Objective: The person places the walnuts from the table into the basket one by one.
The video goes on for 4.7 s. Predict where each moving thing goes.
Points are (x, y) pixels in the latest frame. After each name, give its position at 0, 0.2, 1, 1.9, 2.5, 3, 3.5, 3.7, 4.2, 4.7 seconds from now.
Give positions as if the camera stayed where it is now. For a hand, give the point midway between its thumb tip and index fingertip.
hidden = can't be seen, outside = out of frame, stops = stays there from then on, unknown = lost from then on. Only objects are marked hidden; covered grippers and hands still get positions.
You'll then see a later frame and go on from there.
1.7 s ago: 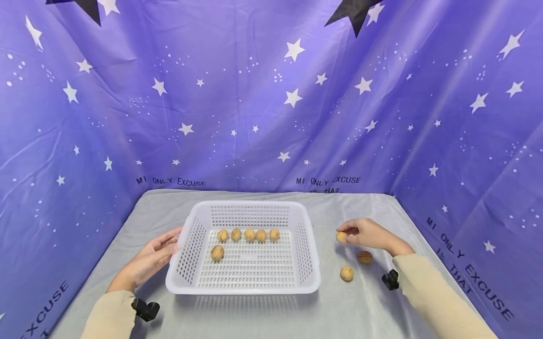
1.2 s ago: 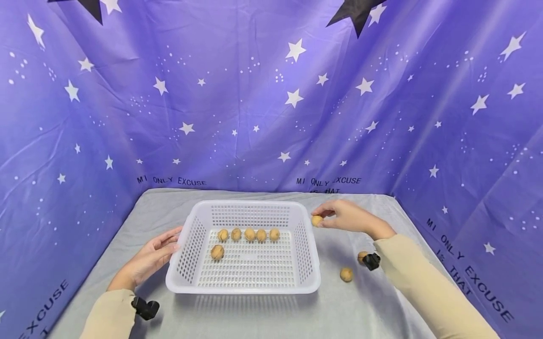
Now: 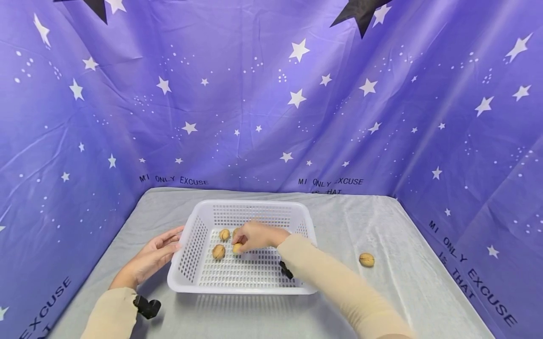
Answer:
light brown walnut: (367, 260) (367, 260) (367, 260) (367, 260) (367, 260) (369, 258) (366, 254) (360, 243) (326, 224) (278, 231)
right hand: (238, 251) (235, 255) (237, 247) (305, 230) (354, 246) (371, 260) (369, 254) (362, 243) (328, 225) (278, 233)

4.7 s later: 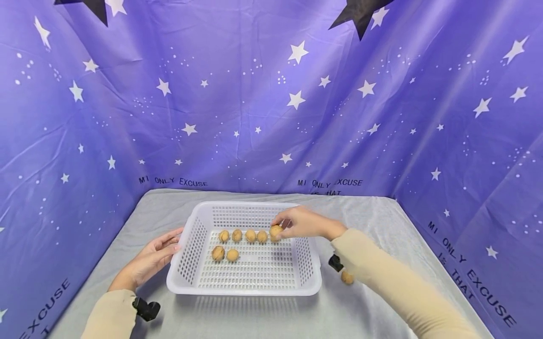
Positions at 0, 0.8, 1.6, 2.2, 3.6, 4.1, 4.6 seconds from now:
light brown walnut: (277, 232) (247, 250) (245, 255) stops
light brown walnut: (347, 277) (347, 277) (347, 277) (347, 277) (348, 277) (344, 265) (322, 233)
right hand: (277, 233) (248, 253) (251, 250) (272, 234) (351, 278) (347, 266) (324, 234)

